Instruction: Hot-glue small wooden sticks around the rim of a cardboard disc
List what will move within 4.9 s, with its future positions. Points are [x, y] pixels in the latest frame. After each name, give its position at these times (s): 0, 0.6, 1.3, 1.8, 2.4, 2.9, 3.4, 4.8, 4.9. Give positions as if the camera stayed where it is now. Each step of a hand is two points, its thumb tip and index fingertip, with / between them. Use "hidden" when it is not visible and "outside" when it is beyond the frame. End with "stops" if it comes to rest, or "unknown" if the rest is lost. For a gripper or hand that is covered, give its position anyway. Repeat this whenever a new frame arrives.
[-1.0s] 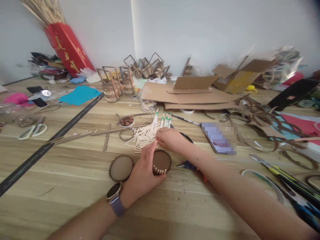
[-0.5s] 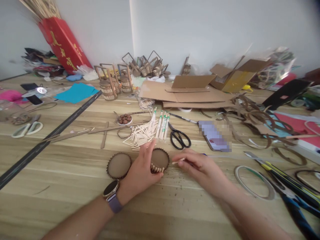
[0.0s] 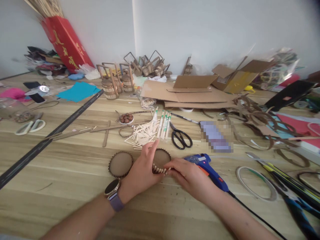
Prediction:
blue hot glue gun: [208, 167] [208, 167] [208, 167] [203, 164] [207, 164] [220, 173] [204, 177] [197, 180] [197, 180]
right hand: [169, 169]/[163, 171] [172, 171]/[164, 174] [170, 169]/[165, 174] [195, 159]/[196, 164] [208, 172]/[211, 175] [216, 176]/[211, 180] [194, 182]/[188, 178] [187, 185]/[194, 189] [187, 185]/[193, 189]

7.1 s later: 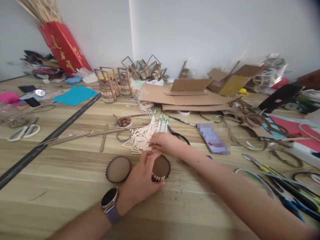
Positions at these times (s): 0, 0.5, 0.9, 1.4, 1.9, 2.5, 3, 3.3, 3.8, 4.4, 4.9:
small wooden stick: hidden [153, 138] [171, 176] [167, 179] [166, 179] stops
right hand: [153, 145]/[150, 148] [154, 139]/[154, 140] [172, 177]/[171, 177] [171, 180]/[168, 181] [170, 178]/[166, 181] [170, 178]/[167, 182] [170, 176]/[167, 181] [170, 176]/[167, 182] [170, 176]/[167, 181] [169, 177]/[166, 181] [182, 170]/[177, 170]

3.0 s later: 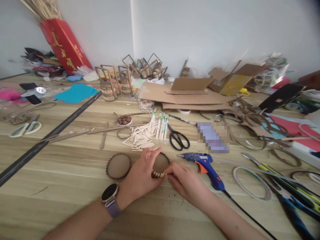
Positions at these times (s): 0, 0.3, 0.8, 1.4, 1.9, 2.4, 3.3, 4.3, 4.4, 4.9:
blue hot glue gun: [206, 165] [206, 165] [206, 165] [206, 165] [206, 165] [205, 164] [217, 166] [197, 181] [196, 181] [193, 182]
right hand: [169, 173]/[166, 178] [169, 173]/[166, 179] [169, 173]/[166, 178] [169, 174]/[165, 178] [181, 167]/[176, 168] [207, 172]/[210, 174] [210, 171]/[207, 173] [186, 185]/[194, 192] [185, 185]/[193, 192] [183, 187]/[192, 193]

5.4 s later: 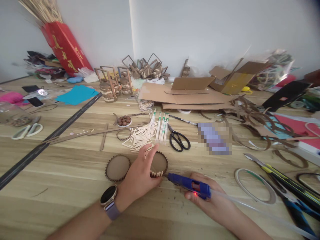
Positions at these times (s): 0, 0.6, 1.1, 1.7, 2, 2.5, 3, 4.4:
blue hot glue gun: [193, 185] [193, 186] [193, 186] [193, 185] [194, 179] [205, 168] stops
right hand: [182, 190]/[192, 195] [182, 190]/[192, 195] [181, 191]/[191, 195] [182, 191]/[190, 195] [184, 182]/[188, 187] [203, 172]/[201, 177] [178, 148]/[175, 152] [170, 173]/[168, 178]

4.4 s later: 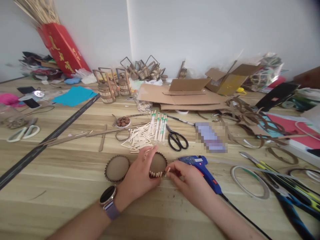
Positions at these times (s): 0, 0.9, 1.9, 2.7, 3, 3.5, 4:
blue hot glue gun: [202, 167] [202, 167] [202, 167] [201, 167] [202, 166] [205, 165] [196, 171]
small wooden stick: [167, 172] [162, 174] [162, 174] [160, 173] stops
right hand: [169, 173]/[167, 177] [166, 173]/[161, 178] [167, 173]/[160, 174] [203, 175]/[203, 174] [204, 173]/[205, 176] [198, 178]/[198, 175] [186, 178]/[184, 179]

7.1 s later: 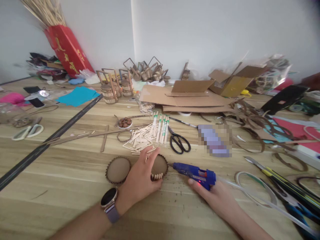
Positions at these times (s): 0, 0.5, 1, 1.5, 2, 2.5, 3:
blue hot glue gun: [198, 175] [205, 170] [203, 171] [204, 163] stops
small wooden stick: hidden hidden hidden hidden [148, 135] [168, 168] [164, 178]
right hand: [189, 178]/[183, 174] [196, 171]/[196, 176] [191, 155]/[192, 160] [144, 138]/[146, 135] [144, 136]/[145, 133] [170, 169]/[168, 172] [167, 179]/[163, 183]

